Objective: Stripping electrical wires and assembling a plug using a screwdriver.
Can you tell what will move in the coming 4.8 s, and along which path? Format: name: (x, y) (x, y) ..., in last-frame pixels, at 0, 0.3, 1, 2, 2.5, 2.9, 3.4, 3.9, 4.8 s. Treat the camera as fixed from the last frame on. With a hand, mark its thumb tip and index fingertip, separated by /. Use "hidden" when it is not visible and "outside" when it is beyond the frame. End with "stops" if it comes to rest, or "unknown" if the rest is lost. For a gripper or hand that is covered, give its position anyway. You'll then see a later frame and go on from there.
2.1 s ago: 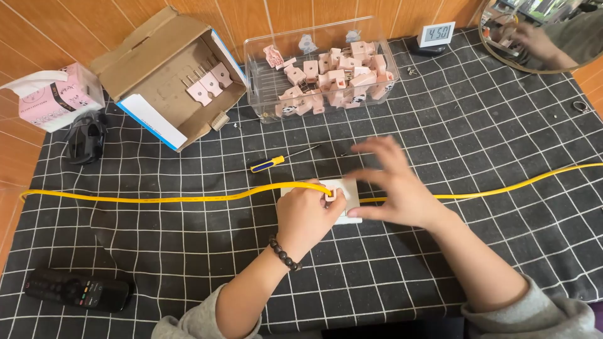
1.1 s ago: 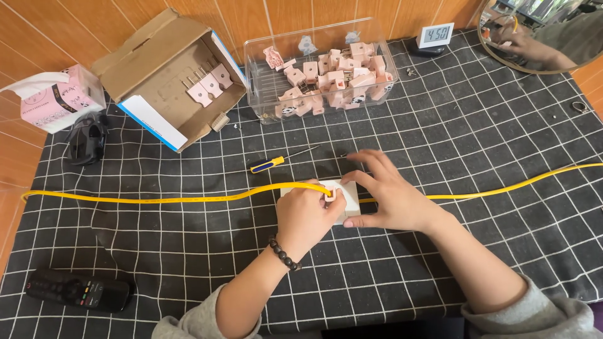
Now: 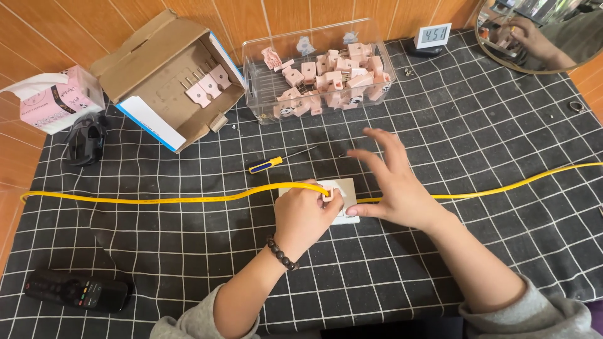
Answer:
white power strip: (341, 200) (340, 201) (326, 201) (440, 115) (445, 116) stops
yellow cable with stripped end: (179, 200) (179, 200) (172, 196) (169, 186) (176, 192) (181, 190) (184, 189) (187, 190) (194, 198)
pink plug shell base half: (328, 198) (328, 198) (321, 184) (332, 166) (349, 182) (351, 176) (352, 166) (362, 175) (398, 145)
pink plug shell cover half: (328, 194) (328, 194) (321, 179) (331, 163) (348, 179) (351, 174) (350, 162) (356, 159) (386, 134)
metal plug prong: hidden hidden hidden (344, 152) (356, 159) (365, 164) (365, 149) (367, 156) (371, 170)
metal plug prong: hidden hidden hidden (348, 158) (359, 166) (369, 172) (370, 153) hidden hidden
left hand: (339, 194)/(325, 201) (339, 193)/(325, 201) (309, 173)/(315, 189) (318, 171)/(329, 191) (345, 181)/(353, 199) (333, 177)/(345, 202) (356, 208)/(353, 205) (330, 185)/(334, 174) (347, 198)/(347, 190)
right hand: (343, 218)/(348, 156) (341, 229)/(343, 174) (332, 230)/(335, 174) (421, 133)/(470, 106) (355, 173)/(341, 163) (347, 191)/(338, 168) (357, 159)/(339, 156) (363, 149)/(350, 162) (376, 143)/(388, 132)

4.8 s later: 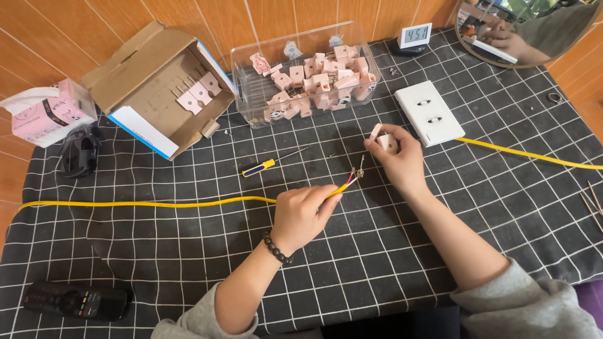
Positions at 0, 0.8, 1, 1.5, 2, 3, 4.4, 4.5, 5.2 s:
yellow cable with stripped end: (188, 204) (192, 204) (191, 204) (188, 195) (187, 196) (188, 188) stops
yellow and blue screwdriver: (270, 163) (270, 163) (270, 163) (273, 159) (276, 155) (305, 170) (299, 167) (299, 167) (300, 172)
pink plug shell base half: (387, 143) (362, 135) (367, 135) stops
pink plug shell cover half: (375, 133) (362, 123) stops
metal plug prong: (361, 169) (356, 165) (354, 168) (349, 161) stops
left hand: (338, 196)/(338, 189) (336, 192)/(334, 186) (336, 191)/(334, 184) (300, 165)/(297, 158) (270, 165)/(272, 151) (307, 174)/(308, 161) (286, 175)/(304, 171) (287, 175)/(305, 172) (299, 177)/(303, 154)
right hand: (365, 142)/(377, 130) (364, 144)/(363, 126) (355, 154)/(348, 146) (353, 160)/(348, 154) (353, 161)/(346, 157) (359, 156)/(353, 149) (353, 159)/(346, 154) stops

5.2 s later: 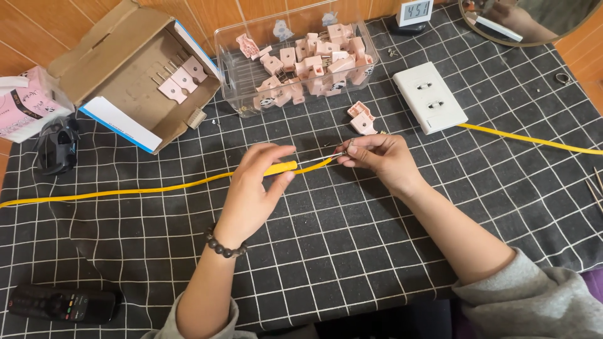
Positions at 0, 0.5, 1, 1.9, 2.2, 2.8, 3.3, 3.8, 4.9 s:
yellow cable with stripped end: (174, 187) (172, 188) (176, 186) (180, 193) (180, 193) (177, 193) (175, 189) (152, 179) (152, 179)
yellow and blue screwdriver: (291, 166) (288, 167) (293, 177) (297, 182) (299, 185) (303, 189) (299, 178) (280, 159) (299, 175)
pink plug shell base half: (363, 123) (363, 123) (363, 123) (363, 123) (363, 123) (363, 123) (363, 123) (359, 124) (360, 143)
metal plug prong: (343, 152) (340, 154) (339, 156) (362, 154) hidden hidden hidden (351, 155) (351, 155)
left hand: (289, 171)/(294, 147) (288, 168)/(293, 154) (292, 184)/(291, 172) (291, 185)/(293, 172) (291, 189)/(295, 174) (297, 190)/(303, 178) (297, 180)/(296, 167) (284, 161)/(282, 151) (308, 177)/(306, 163)
right hand: (347, 150)/(343, 144) (344, 151)/(340, 146) (343, 151)/(337, 146) (354, 156)/(354, 149) (352, 146)/(350, 142) (350, 152)/(338, 145) (348, 143)/(337, 141) (355, 149)/(352, 122) (360, 134)/(352, 126)

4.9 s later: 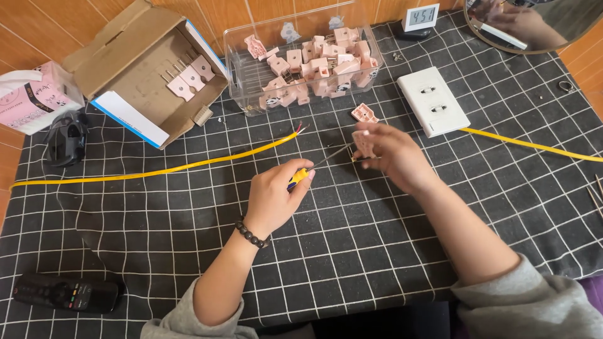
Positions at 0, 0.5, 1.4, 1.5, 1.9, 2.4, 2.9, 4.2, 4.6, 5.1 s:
yellow and blue screwdriver: (302, 173) (306, 179) (319, 196) (317, 195) (322, 196) (317, 191) (317, 190) (306, 161) (316, 174) (313, 175)
pink plug shell base half: (364, 144) (370, 157) (353, 166) (348, 166) (343, 184) (343, 184) (343, 184) (362, 146) stops
metal plug prong: (355, 155) (358, 156) (335, 184) (334, 180) (337, 184) (332, 182) (333, 183) (354, 139) stops
left hand: (311, 175)/(310, 162) (314, 179)/(314, 168) (325, 188)/(330, 182) (323, 186)/(329, 178) (323, 191)/(330, 185) (317, 186)/(326, 179) (315, 188)/(324, 182) (305, 173)/(303, 160) (316, 182)/(315, 169) (311, 178)/(313, 169)
right hand: (364, 135)/(356, 128) (353, 164)/(360, 153) (339, 169)/(326, 162) (339, 167)/(327, 161) (325, 192)/(337, 206) (325, 185)/(338, 202) (326, 195)/(343, 203) (352, 146)/(347, 144) (354, 144)/(354, 139) (356, 146)/(353, 140)

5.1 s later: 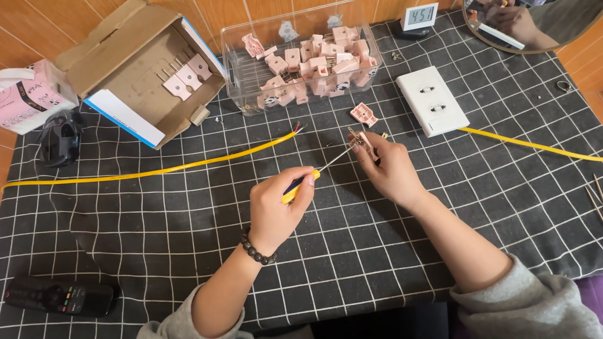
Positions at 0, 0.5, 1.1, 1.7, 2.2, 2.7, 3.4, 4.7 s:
yellow and blue screwdriver: (314, 175) (313, 169) (313, 172) (312, 170) (309, 167) (314, 171) (316, 179) (301, 204)
pink plug shell base half: (365, 143) (366, 147) (361, 151) (362, 151) (374, 135) (363, 145) (353, 171) (346, 176)
metal plug prong: (357, 137) (356, 138) (351, 144) (354, 143) (367, 132) (357, 140) (342, 163) (334, 165)
metal plug prong: (384, 136) (384, 136) (384, 136) (384, 136) (372, 156) (361, 175) (340, 196) (332, 179)
left hand: (312, 178)/(313, 169) (307, 173)/(310, 163) (318, 177)/(319, 167) (314, 173)/(309, 161) (311, 173)/(310, 158) (318, 179)/(316, 163) (323, 183)/(319, 166) (325, 185)/(328, 175)
right hand: (357, 146)/(353, 140) (362, 150)/(359, 143) (355, 158)/(358, 150) (357, 155)/(357, 148) (367, 136)/(370, 139) (359, 147)/(364, 160) (341, 166)/(338, 184) (337, 169)/(338, 191)

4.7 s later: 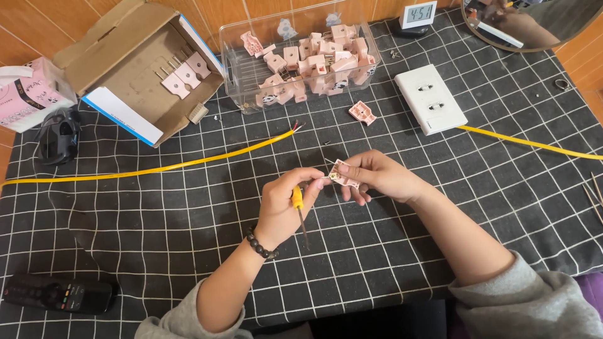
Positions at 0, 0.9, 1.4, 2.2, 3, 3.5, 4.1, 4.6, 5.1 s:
yellow and blue screwdriver: (299, 202) (307, 210) (306, 209) (307, 160) (314, 169) (313, 168) (314, 164) (291, 165) (293, 160)
pink plug shell base half: (344, 175) (344, 183) (344, 183) (357, 143) (366, 135) (362, 141) (365, 134) (360, 135) (364, 133)
pink plug shell cover half: (362, 113) (362, 113) (362, 113) (362, 113) (362, 113) (362, 113) (362, 113) (361, 112) (350, 150)
metal plug prong: (332, 164) (330, 172) (330, 174) (356, 132) (365, 127) (357, 132) (363, 127) (355, 131) (359, 125)
metal plug prong: (329, 177) (333, 184) (332, 184) (349, 134) (358, 129) (352, 132) (356, 129) (350, 134) (353, 129)
left hand: (323, 184)/(325, 173) (323, 187)/(331, 180) (321, 187)/(330, 182) (308, 172)/(299, 156) (306, 171)/(311, 167) (316, 175)/(312, 152) (308, 171)/(316, 162) (290, 174)/(291, 161) (295, 177)/(299, 168)
right hand: (335, 168)/(336, 190) (333, 174)/(339, 198) (332, 179)/(340, 200) (353, 142)/(349, 156) (362, 140)/(358, 149) (359, 145)/(363, 157) (361, 139)/(360, 145) (361, 143)/(361, 125) (363, 141)/(364, 142)

